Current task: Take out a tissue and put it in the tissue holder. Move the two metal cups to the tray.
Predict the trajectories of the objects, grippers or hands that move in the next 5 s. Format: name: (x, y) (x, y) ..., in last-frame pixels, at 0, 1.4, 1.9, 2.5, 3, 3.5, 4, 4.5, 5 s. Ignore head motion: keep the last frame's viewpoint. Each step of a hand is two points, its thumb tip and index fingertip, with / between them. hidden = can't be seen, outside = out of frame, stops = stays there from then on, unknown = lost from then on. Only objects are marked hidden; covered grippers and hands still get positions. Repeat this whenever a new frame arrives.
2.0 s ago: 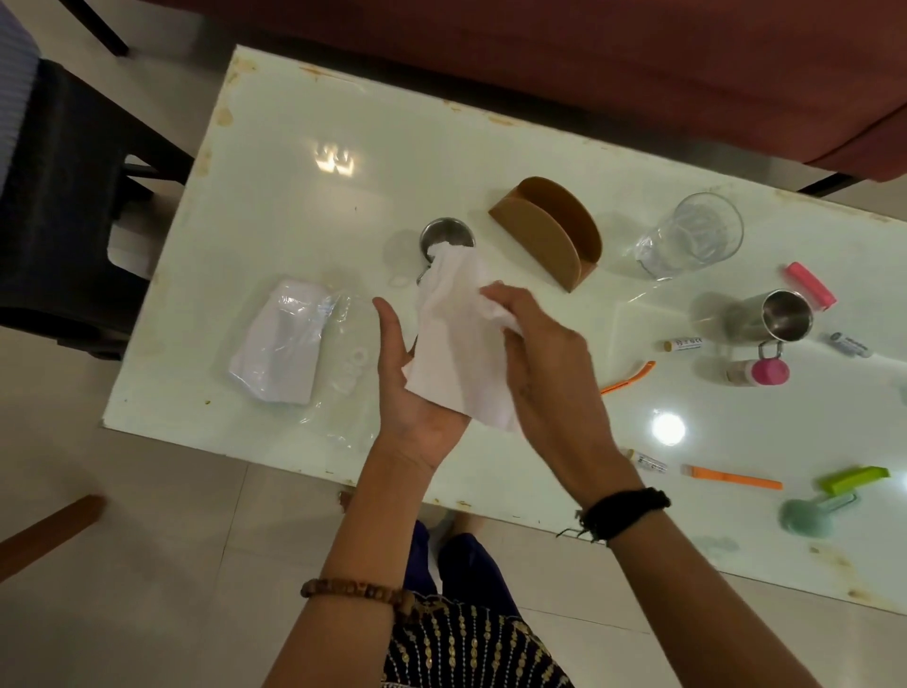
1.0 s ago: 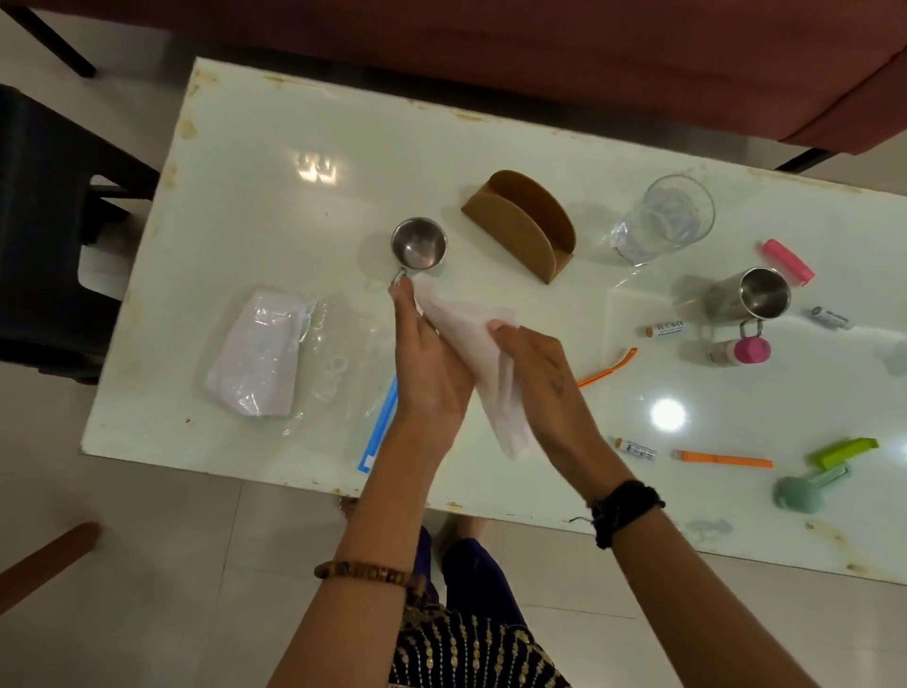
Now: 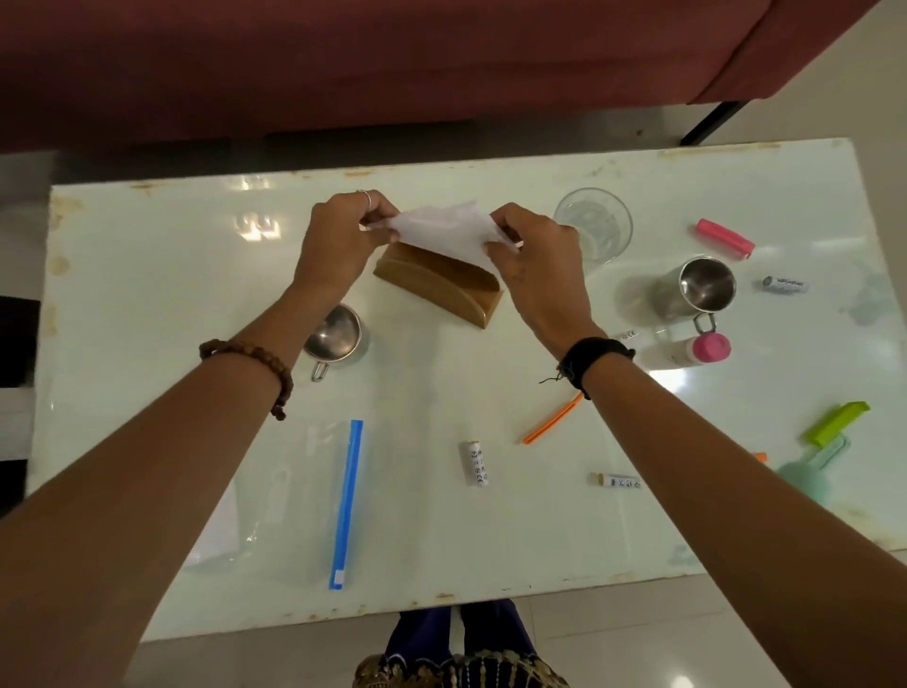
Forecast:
white paper tissue: (445, 230) (460, 264) (464, 267) stops
brown tissue holder: (439, 281) (451, 261) (457, 266) stops
small steel cup: (335, 335) (335, 335) (335, 335) (335, 335) (338, 333) (508, 379) (615, 328) (620, 298) (608, 298)
left hand: (396, 226)/(392, 210) (440, 264)/(444, 245) (447, 267)/(443, 251) (327, 366)/(314, 386) (352, 345)/(376, 364) (510, 397)/(529, 429) (614, 345)/(618, 371) (619, 316)/(624, 338) (598, 328)/(612, 349)
right hand: (494, 235)/(485, 229) (509, 283)/(478, 270) (509, 283)/(476, 273) (489, 363)/(476, 354) (475, 382)/(462, 380) (598, 376)/(589, 373) (711, 314)/(723, 316) (696, 307)/(688, 308) (722, 306)/(702, 335)

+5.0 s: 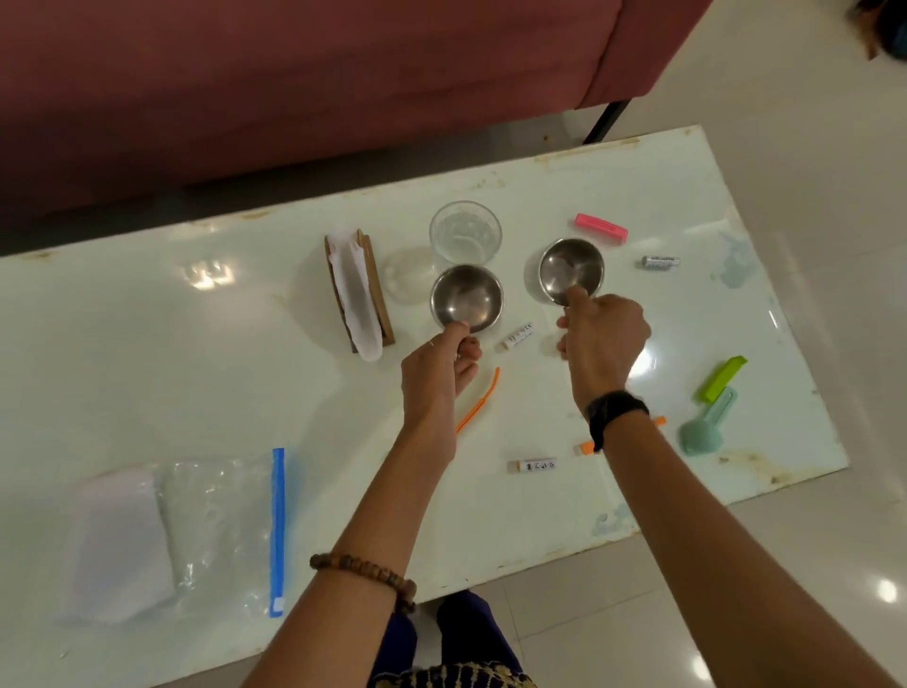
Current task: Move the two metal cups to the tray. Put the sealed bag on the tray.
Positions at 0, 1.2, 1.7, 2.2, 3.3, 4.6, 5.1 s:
small steel cup: (466, 299) outside outside outside outside stops
small steel cup: (570, 271) outside outside outside outside stops
clear zip bag of tissues with blue seal: (177, 536) hidden hidden hidden hidden (204, 526) (202, 522)
left hand: (468, 327)/(479, 344) outside outside outside outside (261, 590)/(268, 543) (257, 603)/(261, 560)
right hand: (576, 291)/(561, 320) outside outside outside outside (306, 582)/(259, 560) (267, 567)/(266, 558)

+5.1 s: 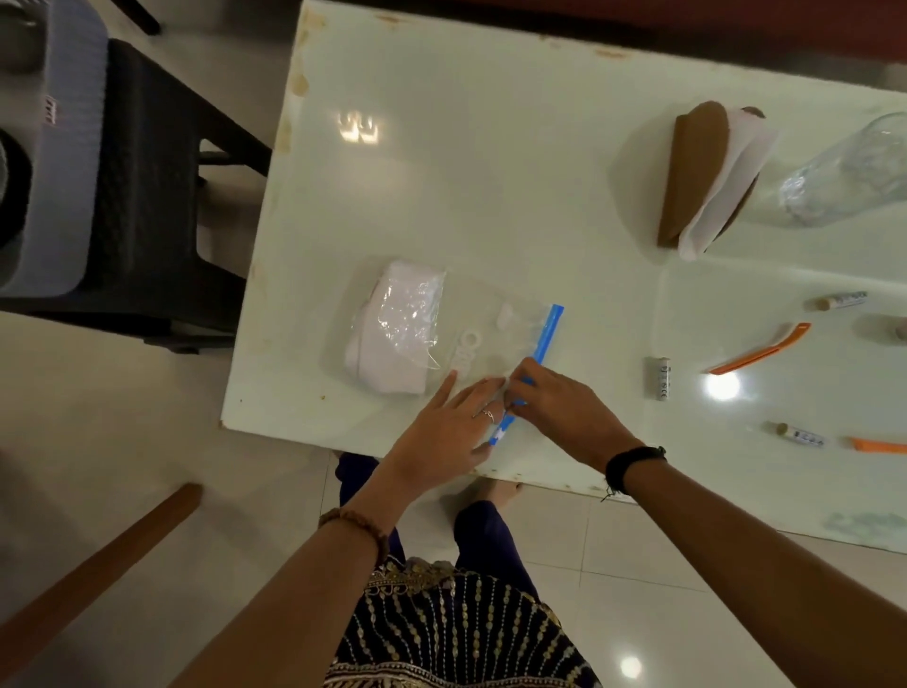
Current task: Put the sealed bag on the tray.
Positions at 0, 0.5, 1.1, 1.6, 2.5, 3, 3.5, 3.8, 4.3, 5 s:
clear zip bag of tissues with blue seal: (448, 343) (394, 295) (454, 281) (416, 232) (337, 184) outside outside outside outside outside
left hand: (493, 434)/(502, 400) (430, 284)/(438, 268) (418, 163)/(431, 177) (333, 87)/(349, 92) (307, 207)/(296, 182) outside outside outside outside (4, 93)/outside
right hand: (511, 408)/(507, 400) (494, 296)/(483, 303) (410, 171)/(435, 202) (468, 265)/(483, 288) (399, 213)/(356, 213) outside outside outside outside outside

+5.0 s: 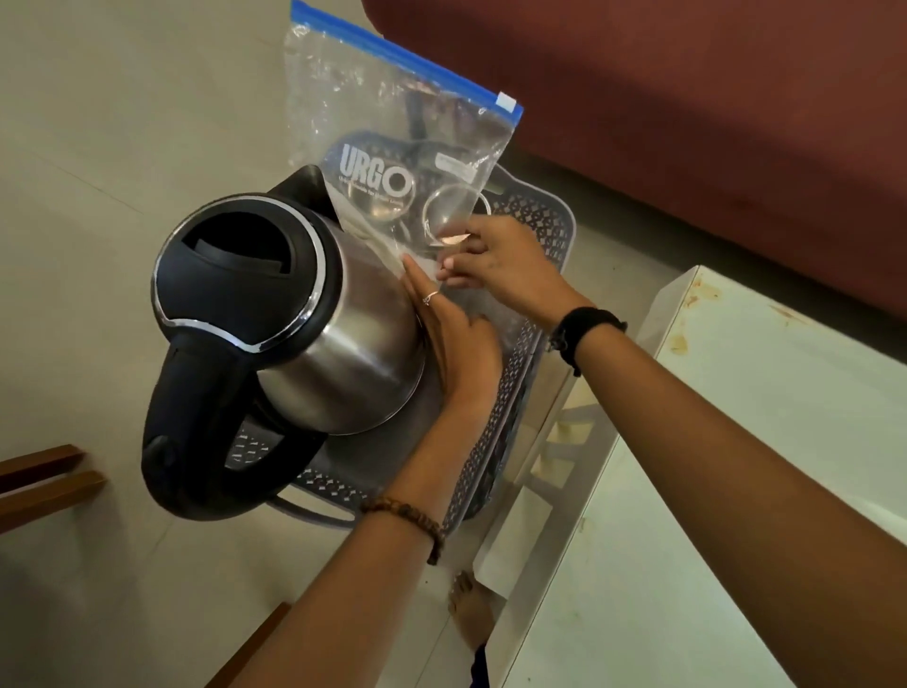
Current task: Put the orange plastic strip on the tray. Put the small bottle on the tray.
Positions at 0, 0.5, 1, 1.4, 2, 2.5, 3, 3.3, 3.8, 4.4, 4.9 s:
curved orange plastic strip: outside outside outside outside outside outside (422, 427) (423, 404) (422, 425) stops
straight orange plastic strip: outside outside outside outside outside outside (512, 411) (448, 392) (437, 398) stops
left hand: (472, 321)/(402, 257) (696, 478)/(709, 437) outside outside outside outside (433, 467)/(433, 436) (428, 428)/(412, 447) (588, 524)/(595, 509) outside outside
right hand: (453, 260)/(437, 242) (718, 461)/(711, 454) outside outside outside outside (512, 499)/(535, 547) (455, 416)/(451, 437) (656, 506)/(632, 498) outside outside

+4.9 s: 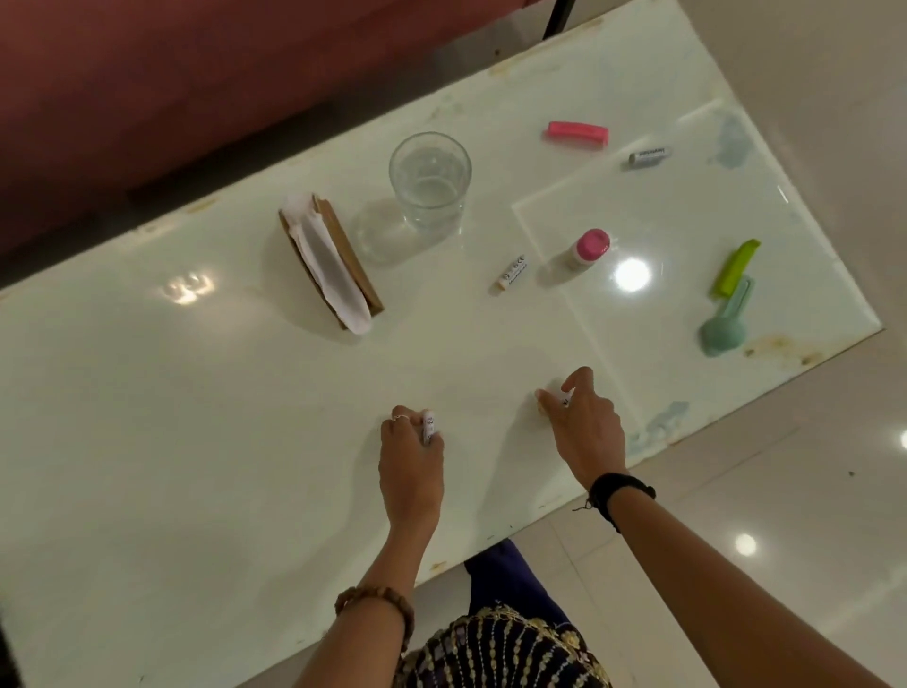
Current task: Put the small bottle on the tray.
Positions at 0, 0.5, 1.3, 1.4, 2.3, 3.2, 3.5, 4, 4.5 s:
small white battery-like cylinder: (428, 426) (289, 437) outside outside outside stops
small white battery-like cylinder: (563, 399) (376, 443) outside hidden hidden hidden hidden hidden hidden
small white battery-like cylinder: (510, 272) (510, 272) hidden hidden hidden (519, 268) (524, 261) (528, 246) (496, 311)
small silver-white battery-like cylinder: (648, 156) (648, 156) (648, 156) (648, 156) (648, 156) (648, 156) (648, 156) (634, 159) (608, 298)
left hand: (435, 428)/(427, 429) (297, 442)/(288, 432) outside outside outside (532, 273)/(524, 246) (527, 268)/(533, 249) (526, 256)/(534, 238) (499, 323)/(507, 307)
right hand: (546, 390)/(565, 393) (364, 444)/(375, 416) outside outside outside (587, 268)/(578, 262) (662, 211)/(655, 205) (666, 159)/(644, 143) (609, 298)/(608, 293)

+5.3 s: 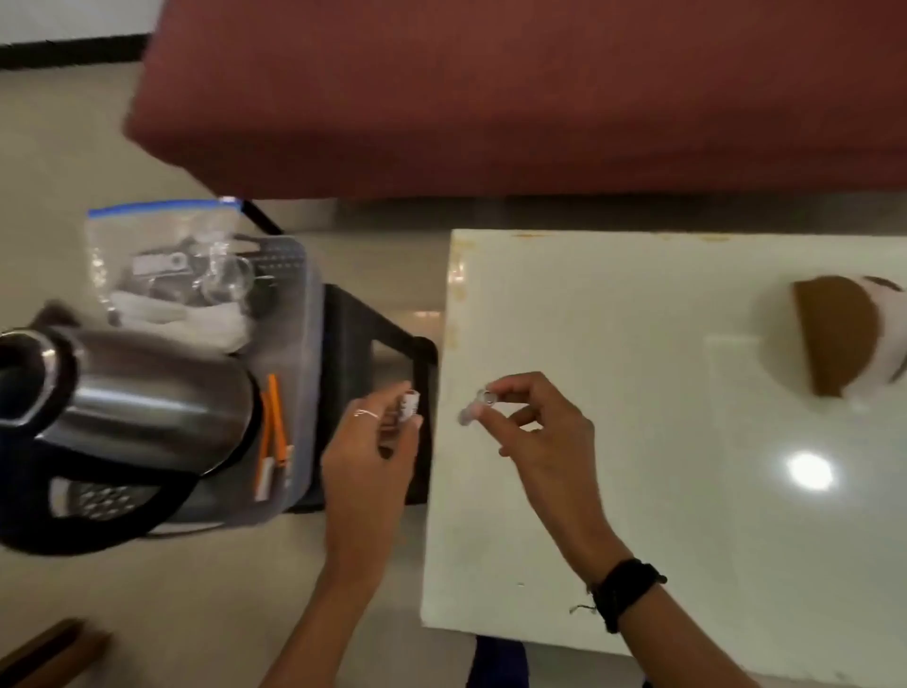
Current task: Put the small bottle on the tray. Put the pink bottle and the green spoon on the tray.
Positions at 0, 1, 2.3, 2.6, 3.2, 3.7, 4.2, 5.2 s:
small white battery-like cylinder: (407, 409) (262, 474) hidden hidden hidden hidden hidden hidden
small bottle with pink cap: outside outside outside outside outside (628, 396) (243, 362) (284, 326)
mint green plastic spoon: outside outside outside outside outside (692, 398) (256, 312) (308, 298)
left hand: (415, 415)/(412, 385) (266, 466)/(269, 456) outside outside outside (644, 418)/(626, 371) (263, 362)/(254, 358) (489, 425)/(497, 401)
right hand: (475, 405)/(484, 401) (272, 449)/(271, 454) outside outside outside (633, 423)/(676, 403) (260, 339)/(273, 314) (493, 378)/(496, 380)

